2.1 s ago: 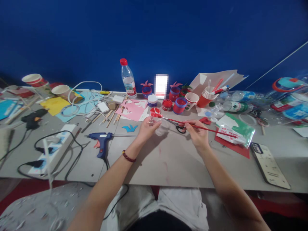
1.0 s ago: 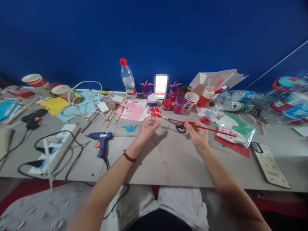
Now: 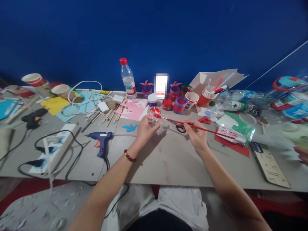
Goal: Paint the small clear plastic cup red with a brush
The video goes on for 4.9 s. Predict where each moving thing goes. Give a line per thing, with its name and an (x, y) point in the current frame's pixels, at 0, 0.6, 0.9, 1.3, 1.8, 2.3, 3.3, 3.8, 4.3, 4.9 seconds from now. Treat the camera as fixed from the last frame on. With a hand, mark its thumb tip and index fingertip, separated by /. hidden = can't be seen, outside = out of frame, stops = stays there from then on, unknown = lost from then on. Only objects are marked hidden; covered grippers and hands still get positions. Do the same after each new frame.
long red paintbrush: (196, 127) (199, 126) (197, 127) (196, 127) (198, 126) (197, 127) (198, 126) (194, 130) (192, 133) (194, 131)
right hand: (184, 123)/(183, 124) (187, 121)/(186, 122) (185, 123)/(185, 124) (183, 123)/(182, 124) (186, 121)/(185, 122) (186, 123)/(185, 123) (186, 121)/(185, 122) (182, 126)/(180, 124) (180, 129)/(176, 128) (182, 128)/(179, 128)

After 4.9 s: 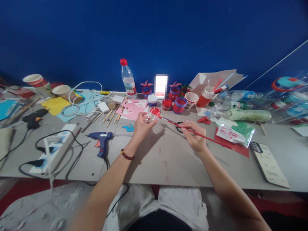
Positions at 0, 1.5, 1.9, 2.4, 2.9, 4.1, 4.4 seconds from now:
long red paintbrush: (193, 132) (191, 134) (189, 138) (191, 138) (189, 138) (189, 140) (189, 141)
right hand: (182, 128)/(179, 128) (181, 130)/(176, 129) (178, 132)/(174, 131) (180, 132)/(175, 132) (178, 132)/(174, 131) (178, 132)/(171, 128) (178, 132)/(171, 130)

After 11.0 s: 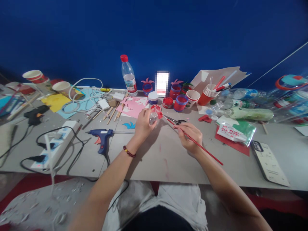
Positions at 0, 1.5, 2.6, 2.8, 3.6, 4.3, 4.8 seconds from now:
long red paintbrush: (191, 139) (202, 135) (182, 82) stops
right hand: (180, 129)/(173, 128) (187, 124)/(180, 124) (173, 87)/(172, 90) (172, 89)/(170, 92) stops

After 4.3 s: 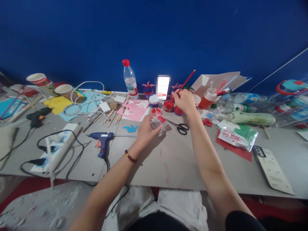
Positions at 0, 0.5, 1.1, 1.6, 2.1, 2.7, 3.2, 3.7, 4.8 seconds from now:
long red paintbrush: (182, 87) (182, 88) (183, 87) (214, 87) (204, 141) (197, 147) (197, 148) (194, 147) (193, 147)
right hand: (173, 92)/(173, 96) (173, 93)/(172, 96) (174, 93)/(174, 97) (182, 90)/(179, 92) (186, 129)/(181, 127) (181, 134)/(177, 132) (181, 135)/(176, 133) (180, 135)/(175, 132) (180, 135)/(175, 131)

